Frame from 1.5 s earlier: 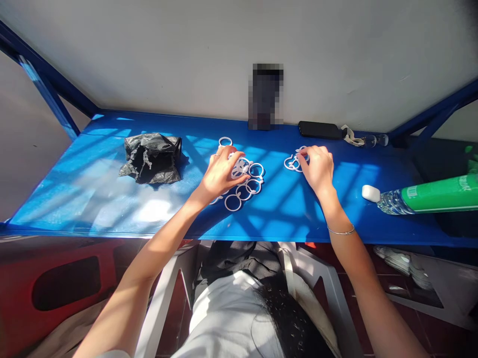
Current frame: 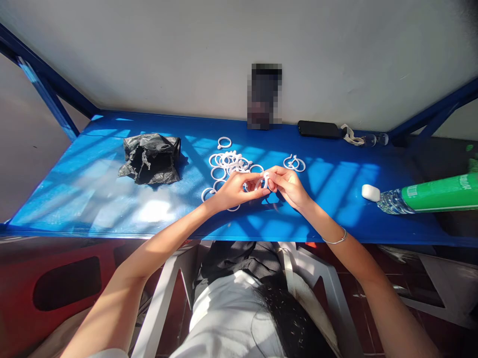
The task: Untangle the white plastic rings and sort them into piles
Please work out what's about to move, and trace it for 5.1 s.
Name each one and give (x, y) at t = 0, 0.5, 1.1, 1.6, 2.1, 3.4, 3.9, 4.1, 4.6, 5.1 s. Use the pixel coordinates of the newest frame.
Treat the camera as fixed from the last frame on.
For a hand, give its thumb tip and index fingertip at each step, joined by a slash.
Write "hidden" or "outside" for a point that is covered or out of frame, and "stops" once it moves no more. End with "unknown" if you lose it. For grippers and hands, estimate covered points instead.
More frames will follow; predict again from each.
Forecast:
white plastic ring: (265, 182) (266, 183) (242, 160) (231, 160) (232, 160) hidden hidden hidden hidden hidden
white plastic ring: (290, 163) (290, 163) hidden hidden (289, 163) (263, 172) (263, 175) (259, 178) stops
left hand: (271, 190)/(268, 189) (273, 193)/(263, 197) (250, 167)/(247, 147) (239, 162)/(236, 149) (241, 164)/(238, 150) (261, 171)/(261, 172) (265, 181)/(258, 183) (264, 181)/(261, 176) (269, 184)/(266, 185) (269, 187)/(263, 190)
right hand: (268, 173)/(264, 178) (270, 175)/(269, 181) (274, 165)/(268, 166) (284, 158)/(280, 159) (292, 162)/(293, 163) (262, 186)/(255, 190) (267, 172)/(265, 170) (267, 173)/(263, 173) (270, 173)/(263, 177) (271, 173)/(264, 180)

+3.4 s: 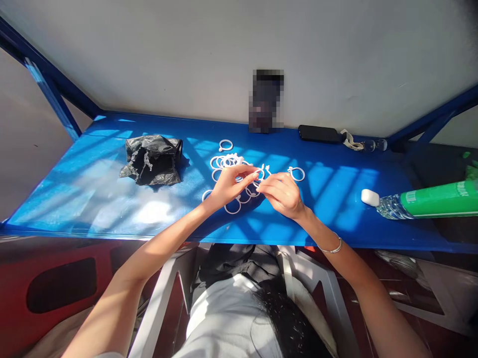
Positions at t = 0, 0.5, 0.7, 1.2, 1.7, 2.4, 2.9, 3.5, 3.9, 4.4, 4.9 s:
white plastic ring: (264, 175) (263, 178) (259, 181) (261, 183) (261, 184) (235, 159) (233, 162) (233, 162) hidden hidden hidden
white plastic ring: (297, 174) (297, 174) (297, 174) (297, 174) (297, 174) (297, 174) (297, 174) (290, 171) (268, 179) (266, 180) (265, 183)
left hand: (262, 174)/(261, 175) (265, 184)/(258, 186) (265, 184)/(262, 179) (269, 187)/(266, 188) (270, 190)/(263, 193) (245, 163)/(239, 150) (243, 165)/(234, 153) (245, 169)/(235, 152) (263, 188)/(261, 163) (269, 192)/(271, 169) (272, 195)/(270, 185)
right hand: (262, 189)/(255, 193) (268, 175)/(265, 173) (267, 176)/(263, 176) (271, 176)/(263, 179) (272, 177)/(264, 183) (284, 165)/(278, 162) (285, 175)/(288, 163) (281, 172)/(281, 167) (267, 180)/(266, 174) (272, 171)/(265, 172) (270, 174)/(265, 180)

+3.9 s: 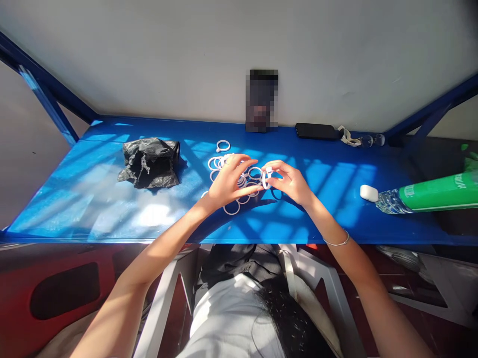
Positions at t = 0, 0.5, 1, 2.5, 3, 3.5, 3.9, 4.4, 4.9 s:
white plastic ring: (265, 178) (264, 180) (263, 182) (263, 186) (235, 163) (233, 163) (232, 162) hidden hidden
white plastic ring: (252, 189) (252, 189) (252, 189) (252, 189) (252, 189) (252, 189) (252, 189) (257, 197) (261, 206)
left hand: (262, 187)/(259, 163) (268, 191)/(269, 168) (271, 194)/(269, 184) (271, 195)/(261, 196) (241, 167)/(239, 153) (239, 166)/(234, 150) (242, 162)/(241, 152) (265, 192)/(263, 187) (270, 213)/(262, 201)
right hand: (265, 180)/(265, 173) (270, 170)/(263, 171) (269, 173)/(263, 179) (267, 177)/(262, 182) (267, 173)/(260, 173) (258, 181)/(255, 181) (258, 189)/(258, 192) (260, 192)/(263, 195) (265, 181)/(268, 187)

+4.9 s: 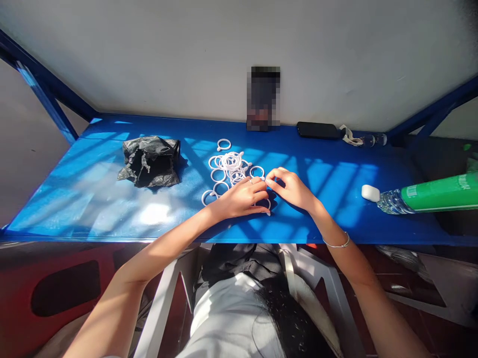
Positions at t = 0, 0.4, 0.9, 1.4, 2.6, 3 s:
white plastic ring: (257, 173) (257, 173) (257, 173) (257, 173) (262, 183) (264, 193)
white plastic ring: (262, 205) (267, 195) (272, 195) (268, 177) (297, 168) (297, 168)
left hand: (271, 212)/(263, 201) (268, 200)/(262, 204) (277, 197)/(263, 209) (266, 183)/(269, 184) (264, 188)/(267, 183) (279, 196)/(253, 202)
right hand: (266, 180)/(269, 186) (267, 182)/(269, 188) (268, 182)/(282, 201) (277, 165)/(279, 186) (263, 184)/(266, 189) (265, 188)/(278, 200)

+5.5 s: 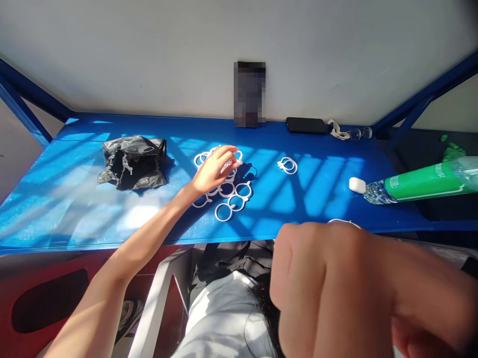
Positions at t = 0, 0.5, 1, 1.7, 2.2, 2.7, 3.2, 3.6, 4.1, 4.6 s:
white plastic ring: (235, 157) (245, 174) (252, 183) (255, 172) (286, 164) (286, 164) (286, 165) (286, 165) (286, 165) hidden
white plastic ring: (243, 191) (243, 191) (243, 191) (243, 191) (243, 191) (249, 187) (249, 189) (250, 188) (255, 182) (283, 160)
left hand: (241, 164)/(236, 165) (254, 176)/(250, 182) (260, 185)/(252, 196) (250, 176)/(252, 184) (247, 182)/(244, 180) (248, 179)/(247, 182) (251, 183)/(247, 186) (259, 190)/(243, 196) (254, 177)/(234, 195) (230, 165)/(230, 168)

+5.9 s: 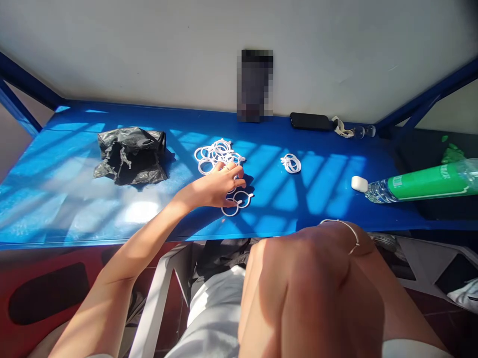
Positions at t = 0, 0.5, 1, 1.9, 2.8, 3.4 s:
white plastic ring: (230, 207) (245, 185) (250, 172) (258, 176) (292, 159) (293, 163)
white plastic ring: (241, 199) (256, 187) (256, 188) (256, 188) (257, 188) (258, 183)
left hand: (236, 201)/(244, 185) (244, 176)/(241, 178) (256, 174)/(245, 174) (260, 177)/(240, 191) (258, 194)/(256, 189) (261, 183)/(257, 188)

